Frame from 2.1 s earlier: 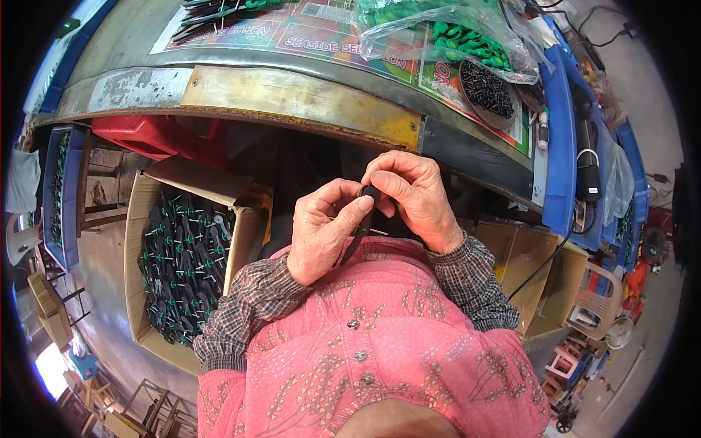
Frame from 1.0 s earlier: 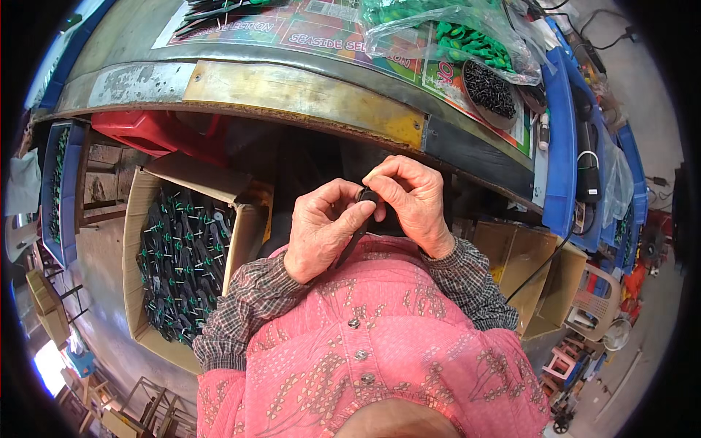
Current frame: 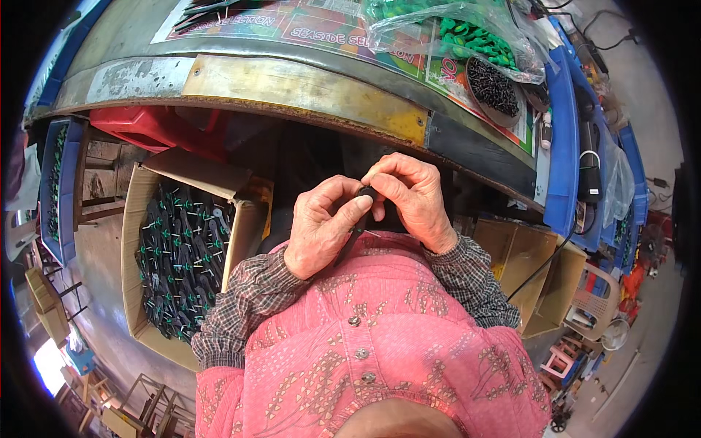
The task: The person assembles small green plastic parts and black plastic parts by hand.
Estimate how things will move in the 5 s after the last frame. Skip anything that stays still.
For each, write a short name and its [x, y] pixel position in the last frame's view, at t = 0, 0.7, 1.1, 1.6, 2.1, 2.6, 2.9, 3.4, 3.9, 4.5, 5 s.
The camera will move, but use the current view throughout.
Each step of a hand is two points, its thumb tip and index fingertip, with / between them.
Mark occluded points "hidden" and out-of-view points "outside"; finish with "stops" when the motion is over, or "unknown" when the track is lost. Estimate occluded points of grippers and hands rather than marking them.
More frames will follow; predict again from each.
black plastic clamp with metal pin: [359, 219] [356, 220] [357, 218] [357, 206] [349, 195] [348, 196] [348, 198] [367, 212] [371, 218] [378, 215] [383, 217]
green plastic connector: hidden hidden hidden hidden hidden hidden [475, 33] [407, 175] [402, 183] [403, 196] [405, 199]
left hand: [366, 201]/[369, 201] [365, 200]/[363, 199] [365, 204]/[364, 199] [366, 193]/[366, 191] [356, 179]/[356, 179] [356, 182]/[355, 180] [356, 183]/[357, 181] [375, 204]/[374, 201] [376, 212]/[378, 205] [379, 224]/[380, 213] [385, 224]/[385, 214]
right hand: [373, 177]/[367, 182] [375, 177]/[368, 182] [371, 186]/[372, 189] [389, 167]/[395, 162] [460, 38]/[456, 35] [446, 40]/[447, 35] [467, 41]/[477, 35] [423, 166]/[418, 155] [415, 176]/[411, 166] [413, 184]/[408, 179] [414, 186]/[410, 182]

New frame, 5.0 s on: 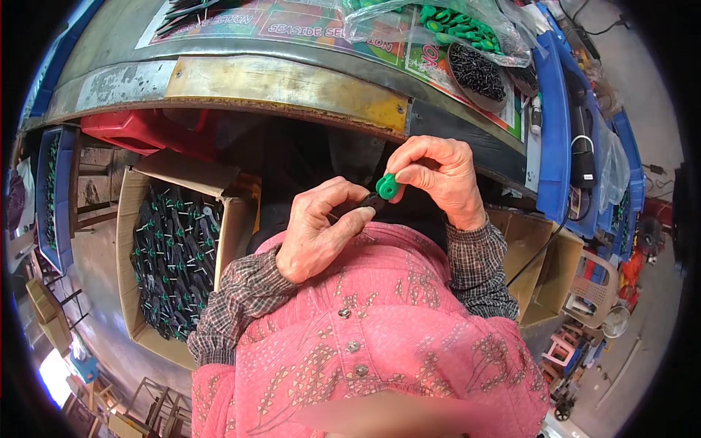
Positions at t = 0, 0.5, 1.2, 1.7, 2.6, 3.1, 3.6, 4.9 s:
black plastic clamp with metal pin: [367, 207] [357, 212] [352, 228] [348, 227] [349, 222] [347, 211] [346, 208] [344, 198]
green plastic connector: [388, 187] [375, 195] [371, 195] [365, 193] [365, 189] [365, 170] [362, 167] [355, 147]
left hand: [369, 214]/[369, 204] [360, 209]/[361, 199] [362, 211]/[359, 211] [360, 210]/[357, 215] [361, 201]/[360, 205] [359, 190]/[357, 190] [358, 185]/[356, 185] [353, 167]/[353, 167]
right hand: [396, 174]/[392, 170] [383, 185]/[383, 181] [374, 175]/[368, 175] [370, 174]/[365, 178] [371, 169]/[365, 175] [458, 119]/[462, 107] [473, 112]/[489, 93] [475, 105]/[483, 104]

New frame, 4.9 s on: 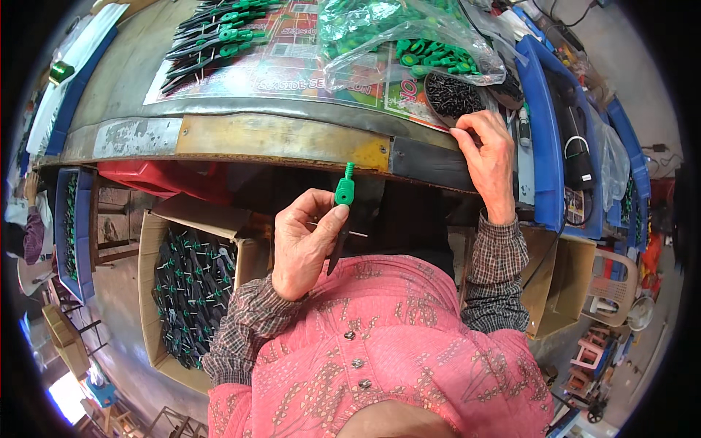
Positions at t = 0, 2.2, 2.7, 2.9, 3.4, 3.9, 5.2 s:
black plastic clamp with metal pin: [340, 235] [322, 207] [329, 214] [330, 216] [329, 218] [328, 220] [338, 241]
green plastic connector: [345, 189] [331, 168] [337, 175] [334, 173] [333, 174] [331, 173] [347, 196]
left hand: [345, 208]/[345, 208] [327, 190]/[324, 184] [334, 196]/[332, 192] [335, 195]/[334, 194] [334, 196]/[334, 194] [333, 195]/[333, 197] [344, 215]/[347, 215]
right hand: [457, 132]/[464, 129] [332, 190]/[341, 184] [333, 198]/[326, 176] [331, 196]/[326, 178] [328, 193]/[324, 181] [327, 188]/[324, 182] [344, 177]/[339, 190]

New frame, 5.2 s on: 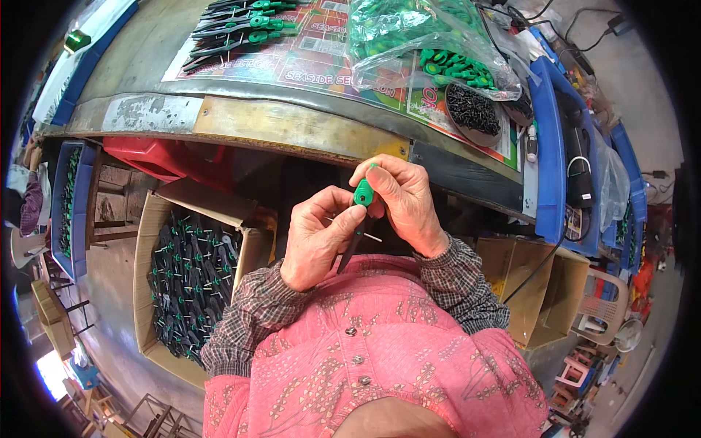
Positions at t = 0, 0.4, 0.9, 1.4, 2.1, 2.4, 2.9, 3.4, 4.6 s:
black plastic clamp with metal pin: [355, 235] [350, 231] [349, 226] [328, 180] [236, 60] [235, 54] [266, 37] stops
green plastic connector: [364, 193] [360, 185] [357, 180] [354, 157] [261, 54] [260, 50] [305, 52] stops
left hand: [361, 210]/[363, 211] [355, 205]/[356, 205] [354, 203]/[354, 200] [328, 183]/[326, 152] [248, 70]/[250, 54] [247, 66]/[247, 49] [188, 151]/[188, 132] [146, 325]/[144, 320] [194, 282]/[197, 268]
right hand: [366, 173]/[358, 186] [353, 195]/[354, 193] [351, 192]/[355, 192] [360, 167]/[363, 155] [380, 157]/[378, 154] [380, 159]/[377, 154] [394, 153]/[387, 147] [397, 142]/[391, 135] [367, 177]/[362, 171]

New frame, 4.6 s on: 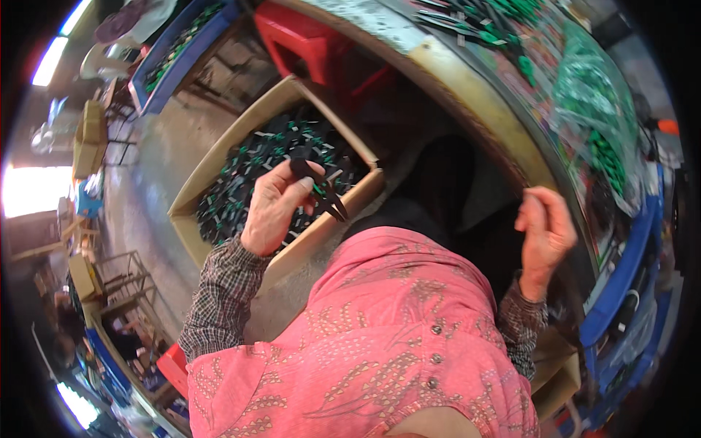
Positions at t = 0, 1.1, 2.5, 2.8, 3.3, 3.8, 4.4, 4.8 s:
black plastic clamp with metal pin: [318, 187] [491, 213] [507, 221] [504, 225] [503, 230] [503, 235] [499, 247] [497, 248]
left hand: [308, 182]/[318, 172] [498, 199]/[505, 194] [520, 213]/[517, 212] [518, 216]/[515, 215] [517, 221]/[515, 221] [517, 227]/[515, 222] [512, 241]/[515, 234] [511, 242]/[512, 235]
right hand: [528, 198]/[528, 191] [488, 227]/[498, 206] [610, 217]/[619, 214] [612, 217]/[618, 217] [614, 228]/[618, 230] [616, 235]/[621, 234] [537, 233]/[537, 232] [525, 228]/[527, 228]

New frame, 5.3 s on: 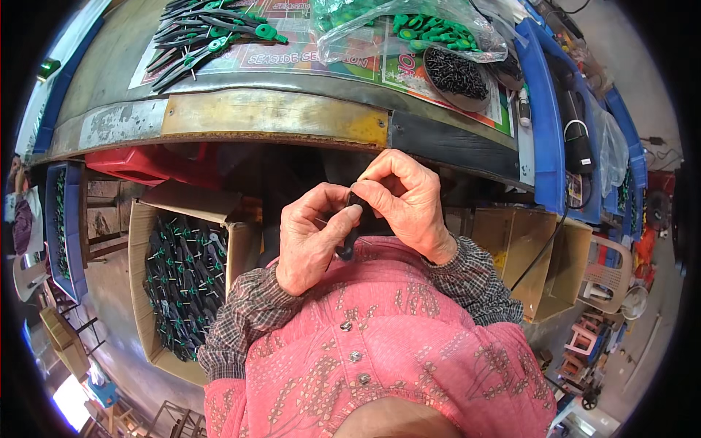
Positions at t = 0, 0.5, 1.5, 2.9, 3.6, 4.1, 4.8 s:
black plastic clamp with metal pin: [350, 227] [338, 218] [335, 215] [333, 216] [340, 226] [338, 225] [334, 209]
left hand: [356, 212]/[356, 202] [341, 195]/[345, 199] [327, 190]/[338, 185] [330, 193]/[336, 182] [345, 206]/[349, 204] [341, 205]/[339, 207] [340, 195]/[341, 191]
right hand: [356, 188]/[366, 187] [354, 194]/[363, 186] [343, 211]/[343, 201] [338, 208]/[341, 207] [348, 181]/[343, 187] [348, 194]/[348, 193] [404, 93]/[405, 87]

